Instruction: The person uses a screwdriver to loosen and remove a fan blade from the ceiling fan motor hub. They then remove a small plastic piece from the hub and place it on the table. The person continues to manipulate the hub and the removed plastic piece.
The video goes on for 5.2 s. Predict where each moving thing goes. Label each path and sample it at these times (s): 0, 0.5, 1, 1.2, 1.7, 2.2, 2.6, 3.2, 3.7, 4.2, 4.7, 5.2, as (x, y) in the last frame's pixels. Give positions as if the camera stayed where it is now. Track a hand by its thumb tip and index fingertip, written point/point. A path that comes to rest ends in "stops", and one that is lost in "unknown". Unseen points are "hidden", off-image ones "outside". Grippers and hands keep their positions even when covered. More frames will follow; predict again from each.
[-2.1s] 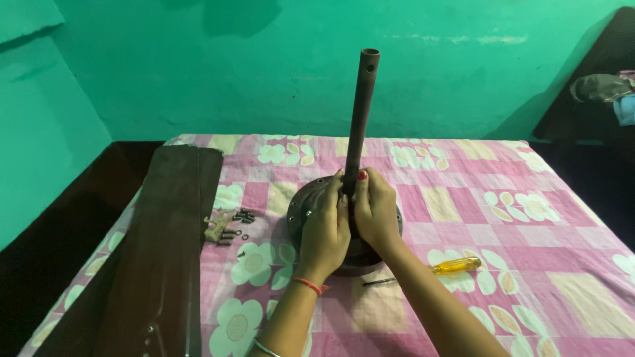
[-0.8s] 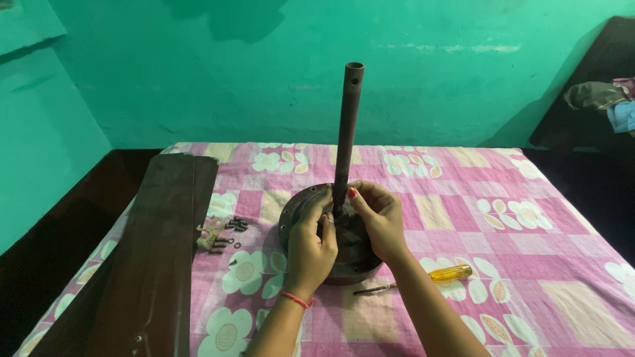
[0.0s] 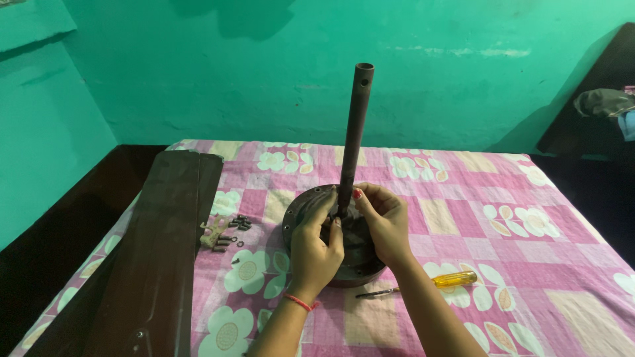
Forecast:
left hand: (336, 219)/(336, 192) (334, 221)/(335, 192) (334, 221)/(335, 190) (334, 222)/(335, 191) (334, 221)/(335, 191) (338, 220)/(333, 183) (334, 208)/(332, 184) (334, 191)/(337, 187) stops

